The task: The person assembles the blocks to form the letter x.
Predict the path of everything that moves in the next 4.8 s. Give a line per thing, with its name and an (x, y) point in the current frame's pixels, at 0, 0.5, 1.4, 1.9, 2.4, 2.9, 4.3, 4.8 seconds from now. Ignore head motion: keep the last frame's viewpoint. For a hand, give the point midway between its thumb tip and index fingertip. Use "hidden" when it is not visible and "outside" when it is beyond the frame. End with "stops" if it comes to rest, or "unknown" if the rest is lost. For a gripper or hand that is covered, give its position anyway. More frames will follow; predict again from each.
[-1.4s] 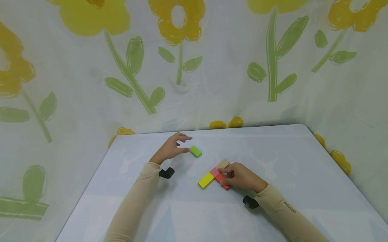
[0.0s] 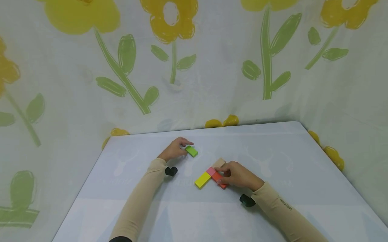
green rectangular block: (192, 151) (192, 151) (191, 155) (191, 156) (191, 158) (193, 159) (194, 160) (195, 161)
left hand: (188, 150) (189, 152) (190, 155) (190, 157) (191, 159) (192, 159) (193, 161) (194, 161)

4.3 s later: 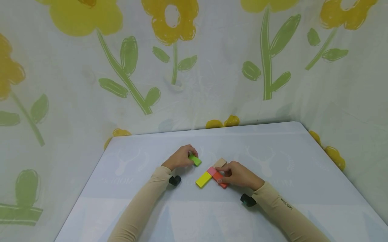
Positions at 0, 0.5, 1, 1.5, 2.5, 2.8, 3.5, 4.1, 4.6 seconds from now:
green rectangular block: (195, 160) (196, 161) (196, 161) (197, 162) (201, 163) (202, 164) stops
left hand: (194, 161) (195, 161) (195, 162) (196, 163) (201, 164) (202, 165) stops

